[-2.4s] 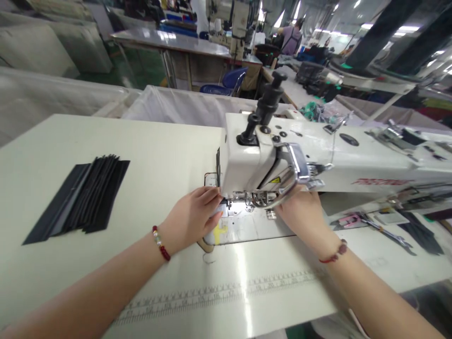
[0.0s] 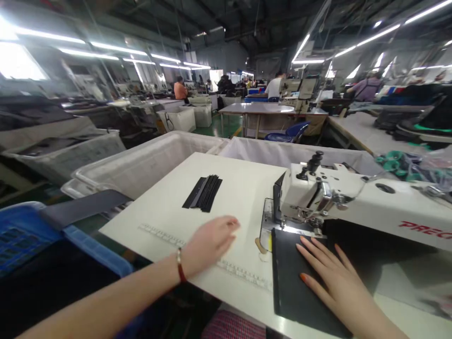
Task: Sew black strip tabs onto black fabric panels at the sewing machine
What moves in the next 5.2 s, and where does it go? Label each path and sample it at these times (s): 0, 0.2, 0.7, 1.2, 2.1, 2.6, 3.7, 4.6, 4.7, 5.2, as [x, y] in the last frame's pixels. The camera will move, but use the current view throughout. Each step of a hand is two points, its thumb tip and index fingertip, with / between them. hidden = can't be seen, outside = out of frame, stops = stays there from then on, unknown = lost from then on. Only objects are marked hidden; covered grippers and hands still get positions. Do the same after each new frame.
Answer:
black fabric panel: [332, 268] [325, 268] [324, 269] [331, 277] [335, 279] [336, 273] [323, 276] [315, 269] [315, 272] [316, 263]
long black strip: [194, 192] [193, 193] [196, 187] [217, 206] [284, 266] [285, 259] [287, 253] stops
left hand: [233, 238]/[241, 228] [195, 204]/[199, 195] [192, 202]/[192, 199] unknown
right hand: [305, 275]/[298, 246] [300, 271]/[297, 247] [287, 270]/[280, 240] [297, 288]/[291, 251] [294, 286]/[289, 250] [297, 284]/[287, 247] [290, 270]/[286, 239] [291, 263]/[286, 233] [291, 262]/[285, 233] [298, 279]/[294, 244]

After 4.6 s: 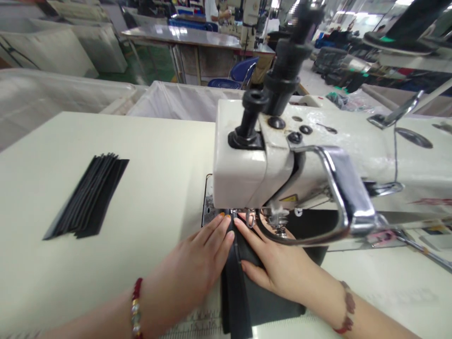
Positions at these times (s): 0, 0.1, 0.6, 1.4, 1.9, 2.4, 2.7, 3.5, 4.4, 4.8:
black fabric panel: [275, 264] [276, 266] [274, 246] [273, 242] [272, 245] [271, 247] [265, 243] [255, 247] [247, 230] [251, 229]
long black strip: [237, 278] [237, 279] [233, 257] [228, 251] [227, 255] [228, 256] [228, 247] [228, 237] hidden hidden
left hand: [213, 255]/[233, 236] [214, 253]/[233, 236] [224, 334]/[234, 286] [220, 328]/[232, 291] [225, 323]/[234, 290] [227, 317]/[233, 285] [228, 299]/[231, 269] [220, 267]/[229, 242] unknown
right hand: [247, 261]/[237, 221] [246, 259]/[237, 221] [256, 281]/[249, 233] [255, 283]/[249, 233] unknown

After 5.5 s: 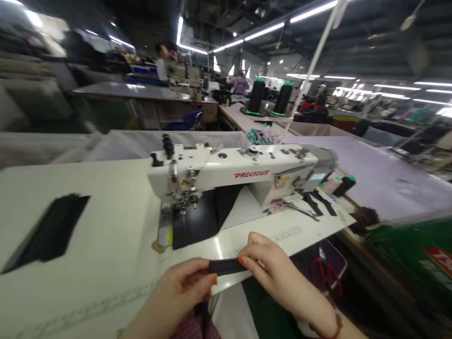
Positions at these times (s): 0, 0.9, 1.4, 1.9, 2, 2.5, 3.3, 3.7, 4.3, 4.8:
black fabric panel: [200, 217] [200, 217] [200, 220] [203, 226] [202, 228] [200, 228] [193, 231] stops
short black tab: [226, 266] [175, 272] [186, 225] [190, 224] [190, 224] [180, 220] [179, 217] stops
left hand: [212, 274]/[213, 270] [169, 276]/[169, 288] [177, 253]/[179, 232] [168, 233]/[180, 228] [166, 226]/[176, 221] [167, 238]/[182, 232] [169, 223]/[178, 218] [167, 217]/[175, 216] [166, 214]/[175, 214] [168, 231]/[180, 225]
right hand: [244, 256]/[243, 268] [174, 277]/[176, 271] [190, 224]/[192, 227] [196, 219]/[197, 222] [195, 219]/[196, 222] [188, 218]/[189, 220] [190, 220]/[186, 221] [189, 217]/[184, 216] stops

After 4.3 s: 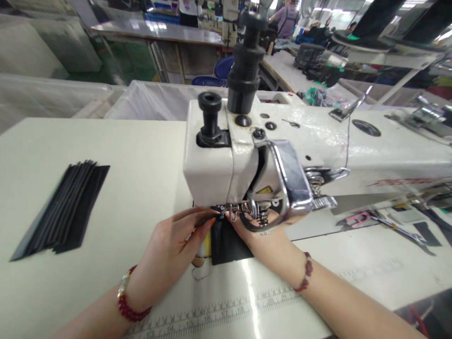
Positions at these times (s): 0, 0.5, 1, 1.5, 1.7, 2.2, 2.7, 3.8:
black fabric panel: [233, 241] [238, 242] [239, 240] [238, 240] [237, 240] [238, 234] [238, 227] [242, 223]
long black strip: [219, 242] [222, 241] [224, 241] [222, 242] [223, 242] [224, 234] [221, 230] [220, 226]
left hand: [209, 222]/[220, 219] [211, 247]/[225, 233] [224, 263]/[224, 234] [223, 261]/[224, 234] [223, 260]/[224, 233] [222, 251]/[224, 226] [218, 242]/[224, 223] [210, 249]/[217, 234]
right hand: [236, 217]/[231, 215] [238, 219]/[229, 218] [241, 217]/[232, 218] [239, 215]/[231, 217] [237, 216]/[232, 217] [241, 211]/[233, 217] [241, 209]/[228, 210] [245, 222]/[245, 205]

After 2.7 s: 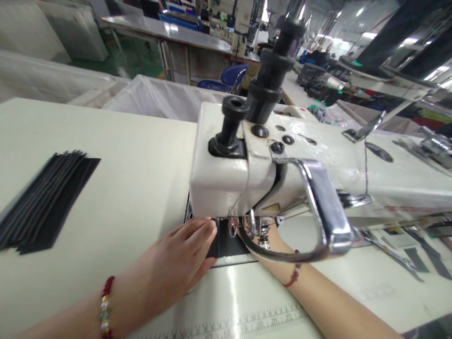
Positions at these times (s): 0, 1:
black fabric panel: [233, 239] [237, 231]
left hand: [210, 253]/[218, 233] [200, 260]/[209, 244]
right hand: [236, 218]/[223, 218] [239, 233]/[240, 214]

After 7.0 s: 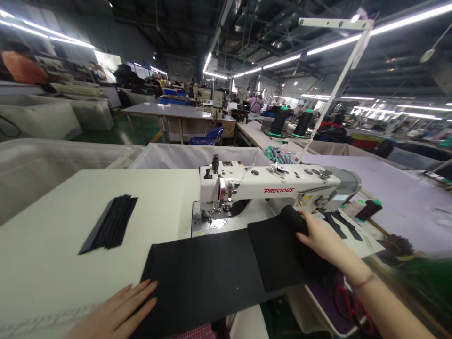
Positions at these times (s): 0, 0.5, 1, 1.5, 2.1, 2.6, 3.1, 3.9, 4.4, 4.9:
black fabric panel: [226, 273] [249, 255] [236, 236] [238, 237] [259, 254] [258, 253] [256, 253] [253, 245] [253, 243] [252, 240]
long black strip: hidden [93, 224] [93, 224] [96, 218] [174, 279] [186, 272] [166, 287] [212, 256] [212, 254] [211, 248]
left hand: [127, 319]/[160, 301] [205, 293]/[214, 273] [82, 248]/[91, 226] [97, 245]/[101, 231] [166, 312]/[185, 301] [168, 295]/[187, 257] [145, 293]/[174, 269] [198, 258]/[213, 245] [193, 262]/[213, 244] [194, 256]/[212, 237]
right hand: [299, 231]/[296, 215] [223, 243]/[214, 236] [207, 257]/[207, 238] [208, 257]/[206, 240] [221, 258]/[213, 240] [219, 260]/[211, 240] [217, 261]/[211, 241] [225, 256]/[212, 237] [226, 256]/[212, 236] [223, 248]/[212, 229]

